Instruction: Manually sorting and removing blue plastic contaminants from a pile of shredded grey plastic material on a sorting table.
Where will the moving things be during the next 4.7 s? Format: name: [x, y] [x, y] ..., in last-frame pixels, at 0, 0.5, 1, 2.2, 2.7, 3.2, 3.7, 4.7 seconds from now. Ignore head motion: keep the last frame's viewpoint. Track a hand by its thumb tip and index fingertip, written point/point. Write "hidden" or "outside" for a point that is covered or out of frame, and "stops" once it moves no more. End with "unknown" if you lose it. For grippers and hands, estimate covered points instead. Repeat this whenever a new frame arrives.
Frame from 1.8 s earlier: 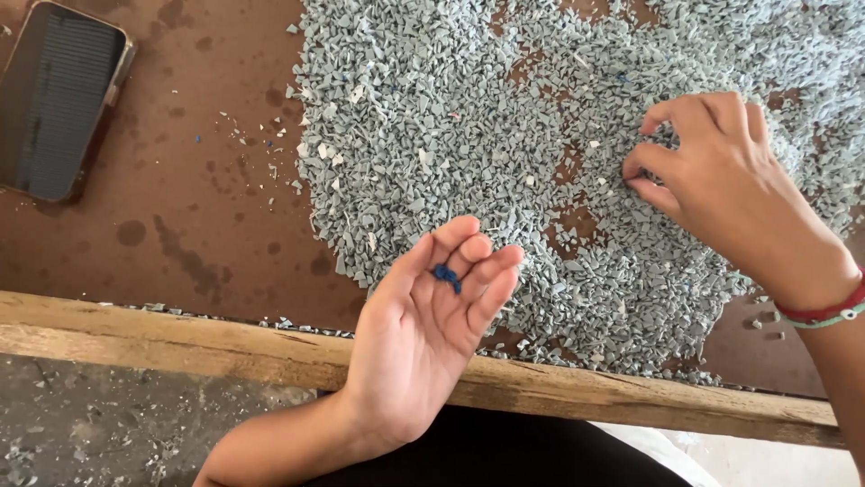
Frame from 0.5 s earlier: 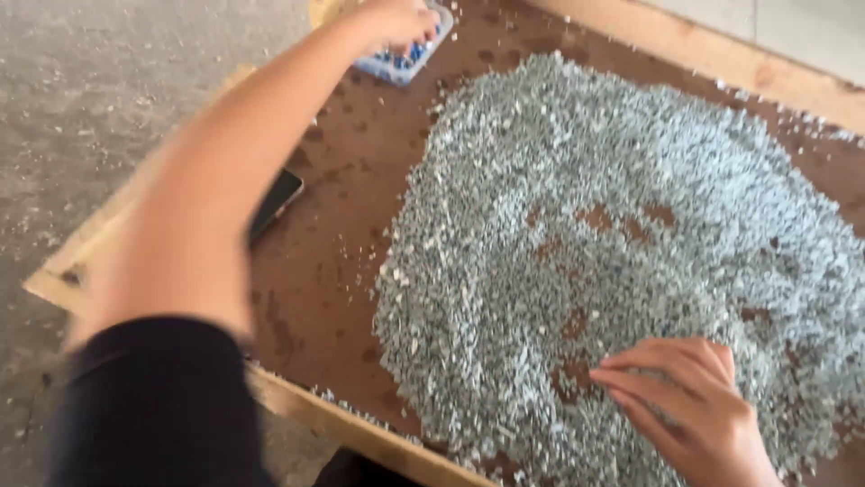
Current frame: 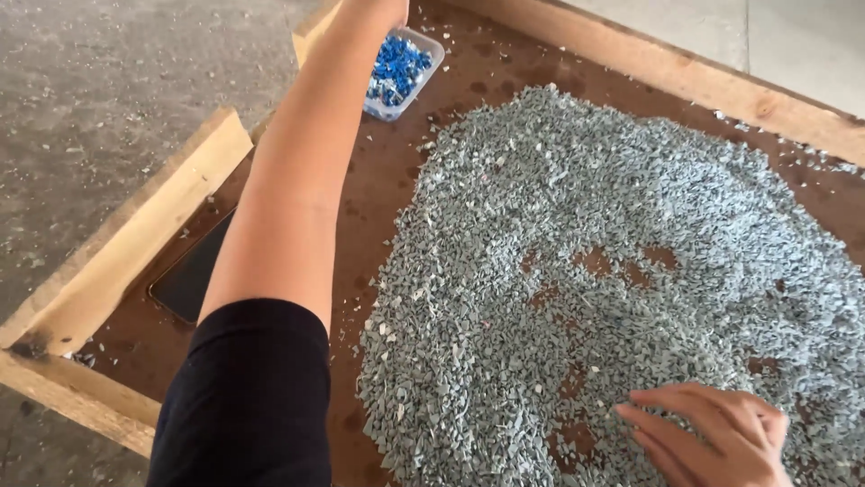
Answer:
pile of shredded grey plastic: [595, 291] [595, 291] [582, 354] [552, 358] stops

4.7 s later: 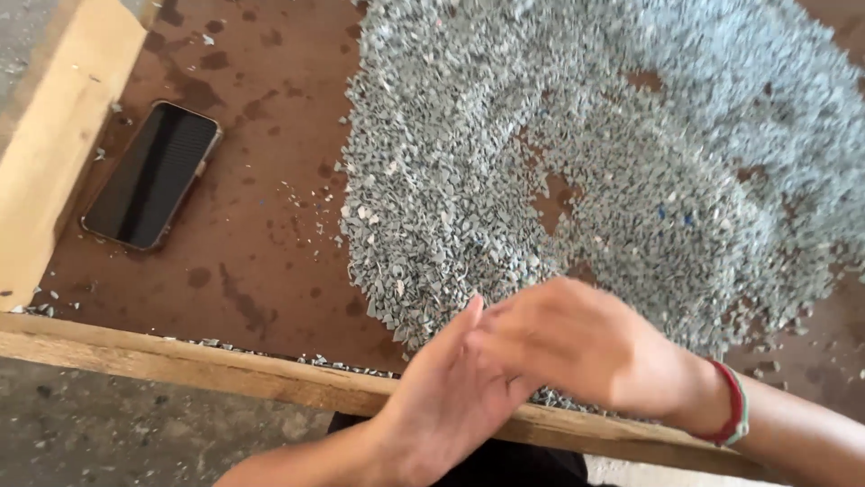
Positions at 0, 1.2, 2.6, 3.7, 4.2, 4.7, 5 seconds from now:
pile of shredded grey plastic: [588, 176] [588, 176] [588, 176] [588, 176] [588, 176] [576, 174] [566, 179]
bunch of blue plastic flakes: hidden [380, 314] [524, 341] [513, 327] [441, 316] [405, 305] [405, 311]
left hand: [479, 300]/[528, 300] [370, 276]/[405, 254] [534, 296]/[576, 288] [504, 279]/[548, 261] [452, 279]/[494, 266] [387, 267]/[423, 241] [388, 274]/[428, 253]
right hand: [497, 343]/[479, 363] [579, 324]/[556, 241] [695, 225]/[697, 203] [654, 264]/[656, 255] [601, 246]/[604, 196] [514, 274]/[520, 175] [579, 372]/[531, 266]

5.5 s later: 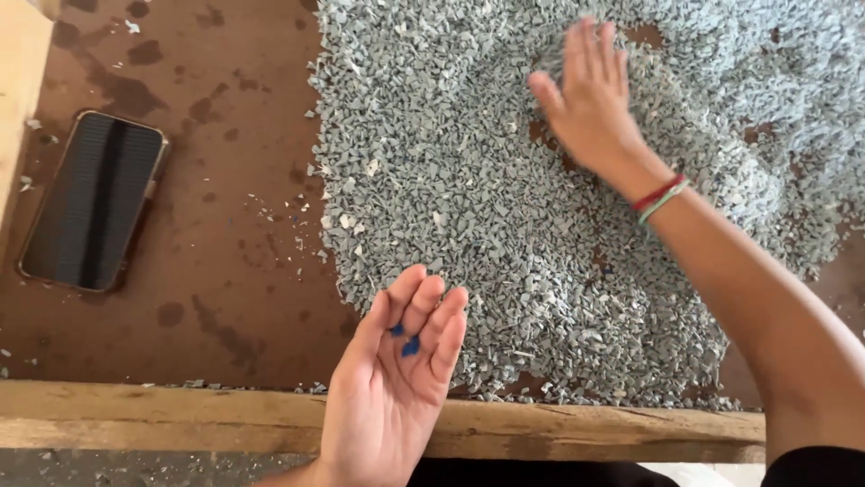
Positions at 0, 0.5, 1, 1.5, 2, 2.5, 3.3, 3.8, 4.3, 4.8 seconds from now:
pile of shredded grey plastic: [574, 183] [560, 198] stops
bunch of blue plastic flakes: [404, 340] [404, 340] [403, 336] [396, 335] [398, 335] [407, 333] [448, 340] [431, 336] [436, 343] [500, 352]
blue plastic flake: hidden hidden hidden hidden hidden [533, 134] [514, 287] [505, 286] [540, 276] hidden
left hand: [376, 301]/[419, 276] [376, 302]/[414, 280] [379, 299]/[413, 281] [368, 300]/[399, 281] [369, 298]/[403, 282] [379, 292]/[409, 272] [445, 298]/[478, 263] [407, 296]/[443, 264] [418, 303]/[455, 261] [487, 302]/[542, 274]
right hand: [534, 75]/[583, 25] [527, 327]/[487, 216] [590, 195]/[583, 188] [524, 158]/[525, 148] [520, 158]/[521, 138] [539, 144]/[544, 150] [580, 249]/[559, 222] [516, 286]/[505, 268] [555, 285]/[546, 272] [599, 313]/[575, 283]

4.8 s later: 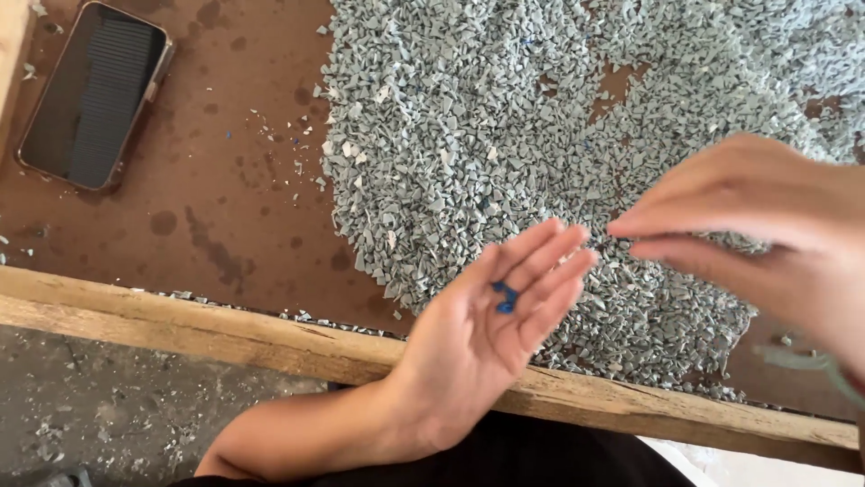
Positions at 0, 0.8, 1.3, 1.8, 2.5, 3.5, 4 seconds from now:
pile of shredded grey plastic: [574, 162] [574, 162] [574, 162] [574, 162] [604, 143] [579, 157] [579, 157]
bunch of blue plastic flakes: [506, 298] [470, 282] [470, 284] [502, 289] [444, 268] [429, 269] [431, 269]
left hand: [499, 242]/[564, 220] [447, 237]/[505, 207] [449, 238]/[507, 208] [493, 243]/[551, 215] [423, 226]/[482, 192] [402, 228]/[459, 195] [404, 229]/[461, 196]
right hand: [624, 263]/[603, 217] [636, 250]/[644, 248] [633, 247]/[650, 242] [538, 311]/[558, 296] [577, 241]/[608, 125] [661, 190]/[655, 167] [646, 192]/[644, 173]

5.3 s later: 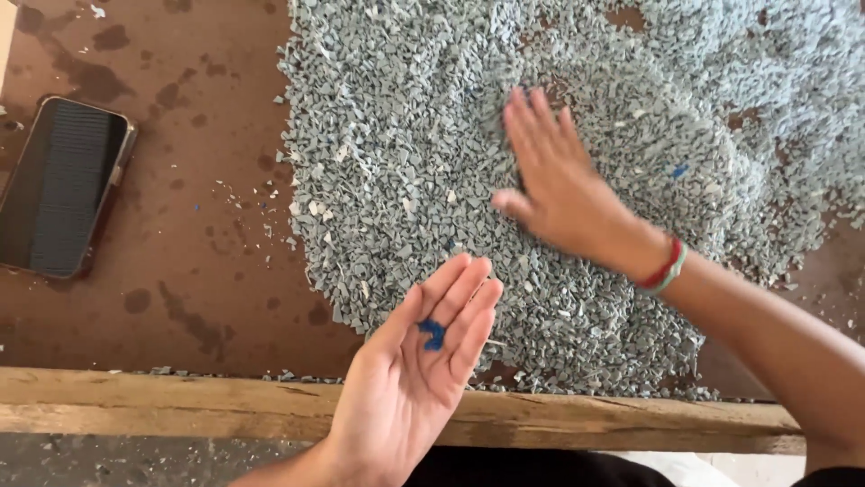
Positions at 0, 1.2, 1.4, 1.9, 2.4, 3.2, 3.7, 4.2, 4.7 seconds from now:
bunch of blue plastic flakes: [432, 334] [427, 338] [427, 336] [432, 329] [422, 325] [437, 323] [535, 342] [500, 334] [493, 341]
left hand: [413, 292]/[465, 258] [409, 295]/[468, 266] [410, 294]/[464, 266] [410, 287]/[460, 255] [398, 286]/[444, 253] [411, 283]/[456, 248] [530, 292]/[581, 271] [495, 288]/[542, 261] [486, 295]/[543, 273]
right hand: [504, 191]/[523, 102] [466, 163]/[497, 81] [504, 298]/[501, 201] [686, 277]/[656, 260] [695, 173]/[691, 149] [708, 183]/[714, 180] [677, 308]/[706, 324] [648, 159]/[667, 149] [646, 148]/[655, 126]

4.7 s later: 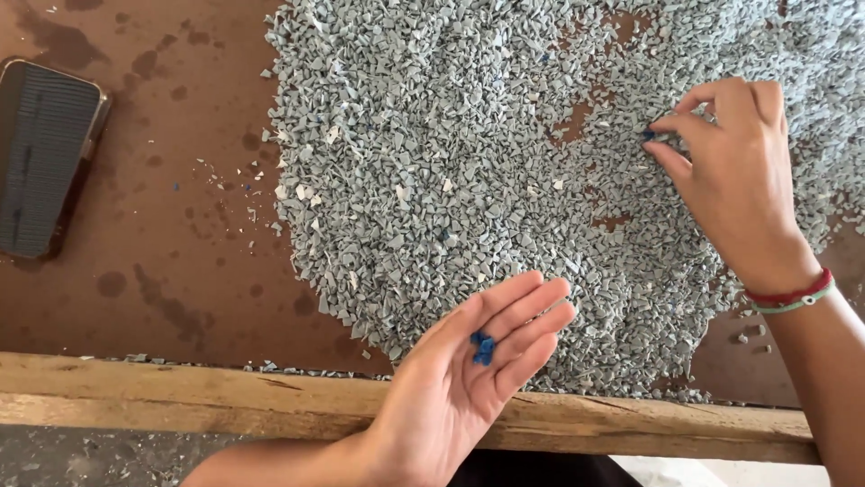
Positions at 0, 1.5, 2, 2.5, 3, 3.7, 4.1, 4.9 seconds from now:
pile of shredded grey plastic: [547, 169] [547, 169] [547, 169] [547, 169] [572, 163] [562, 160] [562, 156] [576, 150]
bunch of blue plastic flakes: [482, 348] [489, 345] [488, 344] [487, 342] [389, 322] stops
dark blue plastic flake: [649, 134] [587, 243] hidden hidden hidden hidden hidden hidden
left hand: [477, 298]/[538, 277] [480, 296]/[538, 271] [477, 299]/[535, 271] [488, 294]/[526, 269] [366, 285]/[414, 245] [361, 285]/[412, 247] [356, 282]/[410, 245] [357, 281]/[409, 241]
right hand: [652, 146]/[664, 123] [605, 253]/[599, 241] [597, 262]/[588, 244] [635, 240]/[614, 194] [516, 234]/[549, 130] [647, 164]/[632, 152] [593, 113]/[665, 45] [675, 412]/[617, 330]

